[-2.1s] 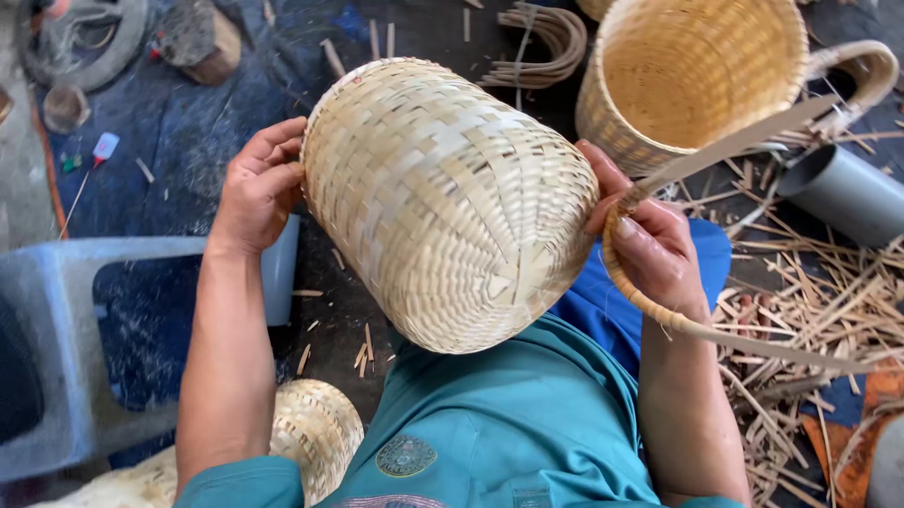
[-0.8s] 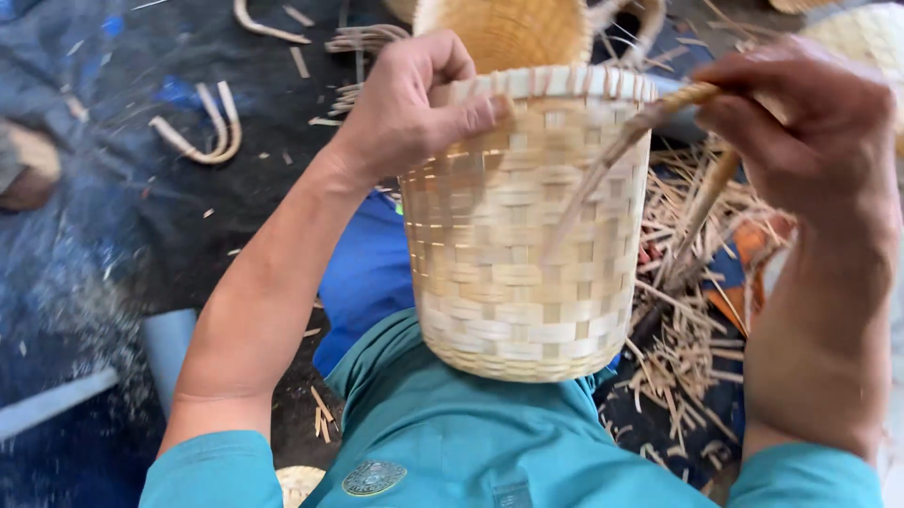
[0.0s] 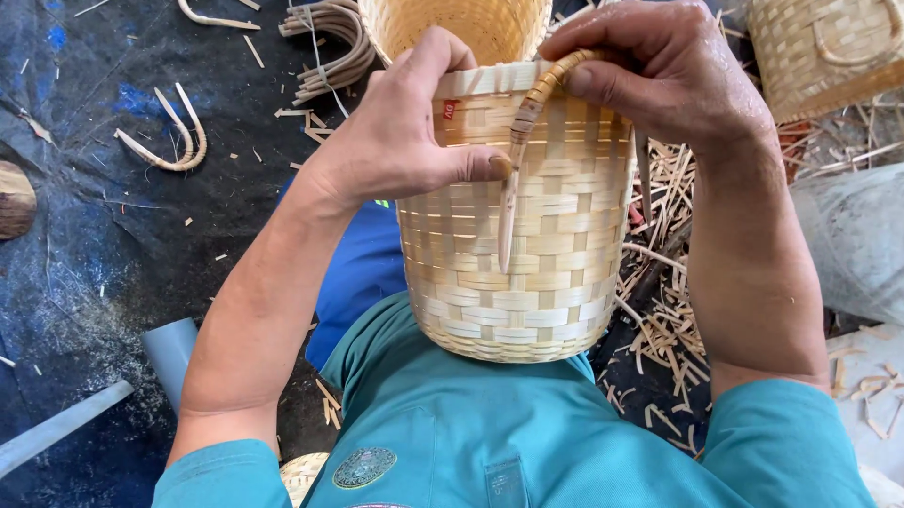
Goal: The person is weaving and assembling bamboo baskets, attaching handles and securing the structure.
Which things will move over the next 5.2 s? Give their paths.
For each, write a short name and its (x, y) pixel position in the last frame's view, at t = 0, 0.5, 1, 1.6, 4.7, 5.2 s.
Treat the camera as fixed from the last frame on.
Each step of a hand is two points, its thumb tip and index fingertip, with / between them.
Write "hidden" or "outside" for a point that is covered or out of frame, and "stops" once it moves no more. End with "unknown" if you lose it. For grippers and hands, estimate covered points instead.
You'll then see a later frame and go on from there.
woven bamboo basket: (514, 214) (513, 209) (500, 191) (507, 195) (532, 179) (528, 185)
wrapped U-shaped bamboo handle: (565, 113) (564, 115) (569, 80) (576, 86) (514, 102) (527, 106)
left hand: (508, 182)/(466, 79) (505, 183)/(453, 79) (497, 248)/(482, 207) (506, 245)/(493, 196) (552, 261)/(507, 233) (553, 257)/(502, 226)
right hand: (569, 77)/(558, 60) (559, 73)/(540, 55) (580, 18)/(565, 18) (597, 26)/(578, 29) (730, 156)/(714, 140) unknown

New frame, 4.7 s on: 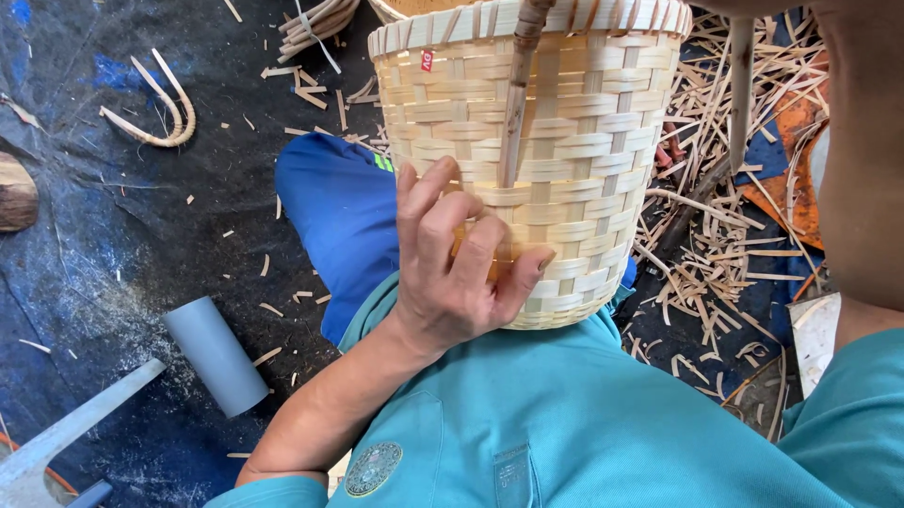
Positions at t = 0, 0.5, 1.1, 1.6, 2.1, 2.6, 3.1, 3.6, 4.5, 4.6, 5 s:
woven bamboo basket: (525, 162) (523, 168) (542, 165) (554, 224) (506, 201) (509, 202) (506, 201) (506, 210) (519, 221) (522, 217) (528, 207)
wrapped U-shaped bamboo handle: (525, 49) (534, 59) (553, 82) (581, 64) (506, 70) (487, 75) (500, 73) (491, 73) (445, 94) (450, 89) (484, 80)
left hand: (552, 254)/(500, 225) (553, 248)/(495, 215) (568, 256)/(509, 228) (554, 97)/outside (432, 41)/(451, 40) (435, 28)/(455, 36) (449, 27)/(462, 51) (419, 17)/(485, 39) (373, 49)/(474, 41) (384, 53)/(481, 44) (427, 39)/(503, 41)

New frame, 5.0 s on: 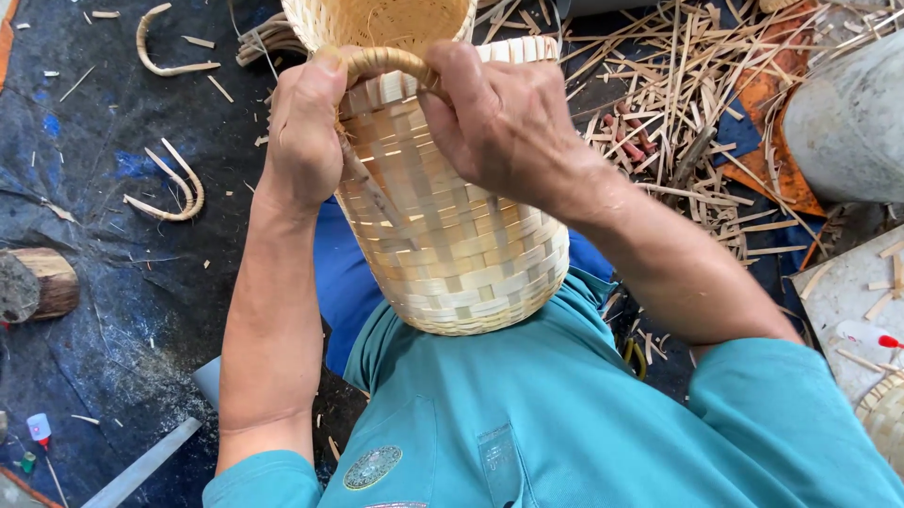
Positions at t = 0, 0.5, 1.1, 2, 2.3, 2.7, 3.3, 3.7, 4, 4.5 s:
woven bamboo basket: (455, 198) (454, 195) (440, 188) (486, 199) (484, 196) (475, 196) (476, 184) stops
wrapped U-shaped bamboo handle: (388, 96) (400, 96) (385, 94) (384, 250) (390, 254) (386, 250) (378, 221) (384, 221) (385, 223) (391, 237)
left hand: (327, 69)/(399, 63) (347, 55)/(408, 63) (311, 36)/(331, 107) (353, 262)/(335, 224) (358, 232)/(349, 225) (354, 220)/(350, 228) (416, 286)/(379, 255) (429, 281)/(387, 267) (435, 283)/(390, 265) (428, 303)/(383, 272)
right hand: (430, 97)/(443, 74) (436, 79)/(474, 82) (529, 33)/(540, 47) (568, 137)/(527, 92) (550, 136)/(499, 92) (521, 141)/(481, 92) (519, 110)/(480, 77) (508, 117)/(475, 81) (507, 113)/(473, 78) (518, 126)/(480, 87)

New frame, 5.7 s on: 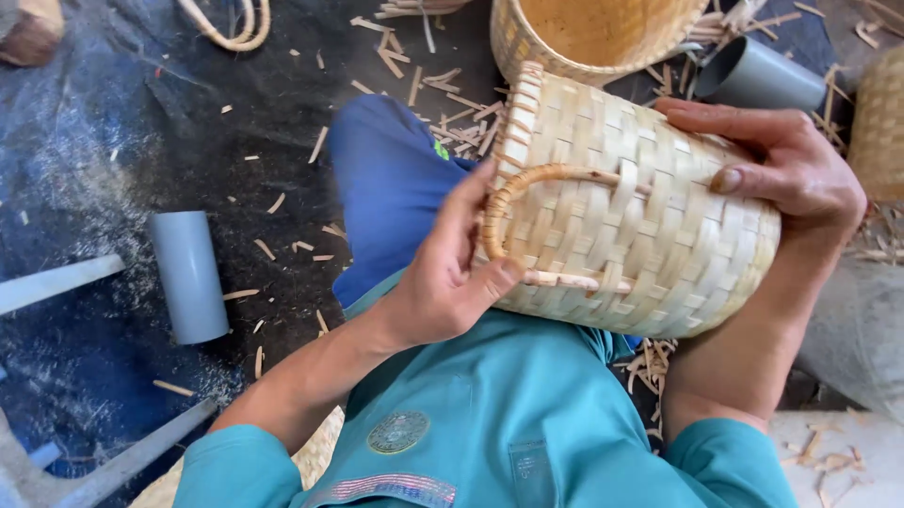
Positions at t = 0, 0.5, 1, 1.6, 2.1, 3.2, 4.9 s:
woven bamboo basket: (629, 205) (622, 219) (615, 214) (614, 205) (620, 199) (642, 199) (340, 92)
wrapped U-shaped bamboo handle: (544, 229) (540, 230) (539, 195) (530, 176) (523, 192) (576, 139) (299, 224)
left hand: (517, 269)/(502, 169) (544, 189)/(530, 175) (549, 162)/(528, 137) (531, 260)/(526, 176) (530, 274)/(517, 178) (537, 200)/(561, 166) (165, 104)/(180, 64)
right hand: (710, 186)/(678, 125) (693, 201)/(663, 136) (686, 163)/(656, 112) (688, 154)/(655, 111) (697, 167)/(667, 113) (782, 199)/(778, 135) unknown

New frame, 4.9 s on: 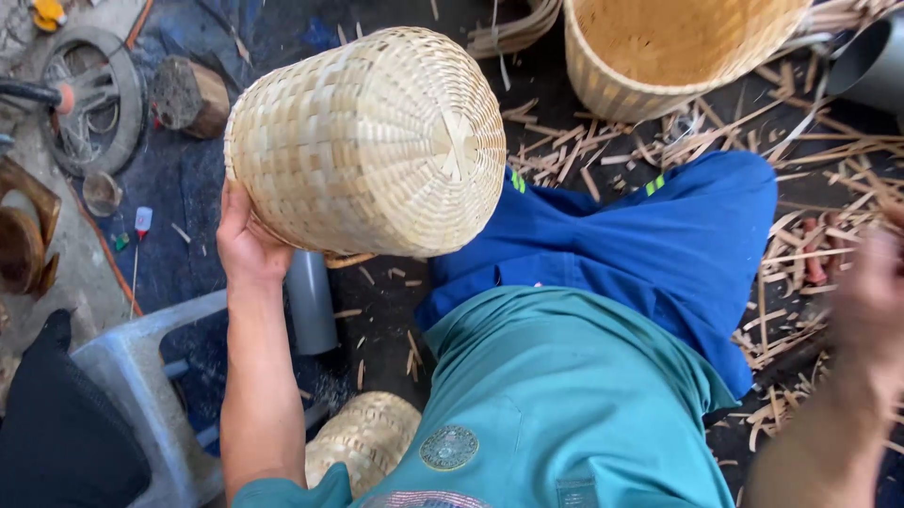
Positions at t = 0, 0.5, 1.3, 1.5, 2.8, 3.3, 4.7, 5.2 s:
woven bamboo basket: (367, 144) (469, 198) (462, 190) (463, 168) (613, 237) (612, 231) (621, 214) (612, 204)
wrapped U-shaped bamboo handle: hidden (604, 79) (601, 112) (601, 146) (816, 119) (695, 108) (705, 108) (737, 85)
left hand: (235, 180)/(246, 149) (323, 195)/(318, 151) (351, 61)/(359, 78) (373, 60)/(373, 77) (650, 113)/(579, 110) (615, 195)/(588, 105) (617, 205)/(587, 80) (619, 287)/(601, 221)

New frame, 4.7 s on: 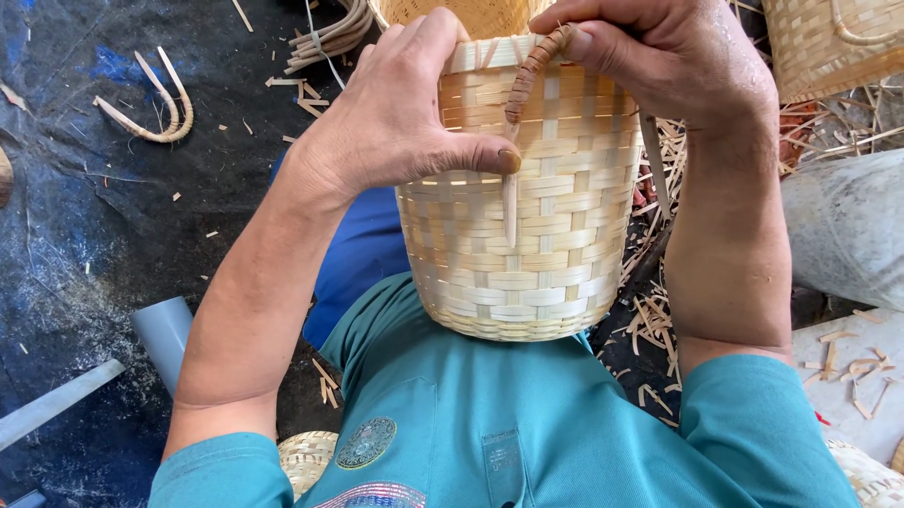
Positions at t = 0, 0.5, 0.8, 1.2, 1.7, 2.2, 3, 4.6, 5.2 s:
woven bamboo basket: (517, 190) (508, 181) (513, 184) (513, 186) (515, 184) (521, 184) (523, 175) (521, 186) (562, 192)
wrapped U-shaped bamboo handle: (565, 85) (585, 63) (589, 67) (582, 72) (603, 65) (589, 72) (594, 67) (528, 90) (542, 86)
left hand: (512, 182)/(460, 69) (531, 257)/(502, 199) (528, 246)/(503, 194) (530, 240)/(505, 187) (532, 242)/(493, 196) (533, 245)/(498, 200) (540, 237)/(509, 189) (550, 269)/(497, 227) (552, 92)/outside
right hand: (571, 40)/(550, 29) outside/(601, 9) (644, 11)/(611, 15) (637, 13)/(609, 22) (688, 4)/(684, 35) (656, 8)/(631, 32) (696, 13)/(685, 46) (595, 78)/(581, 69) (557, 55)/(564, 60)

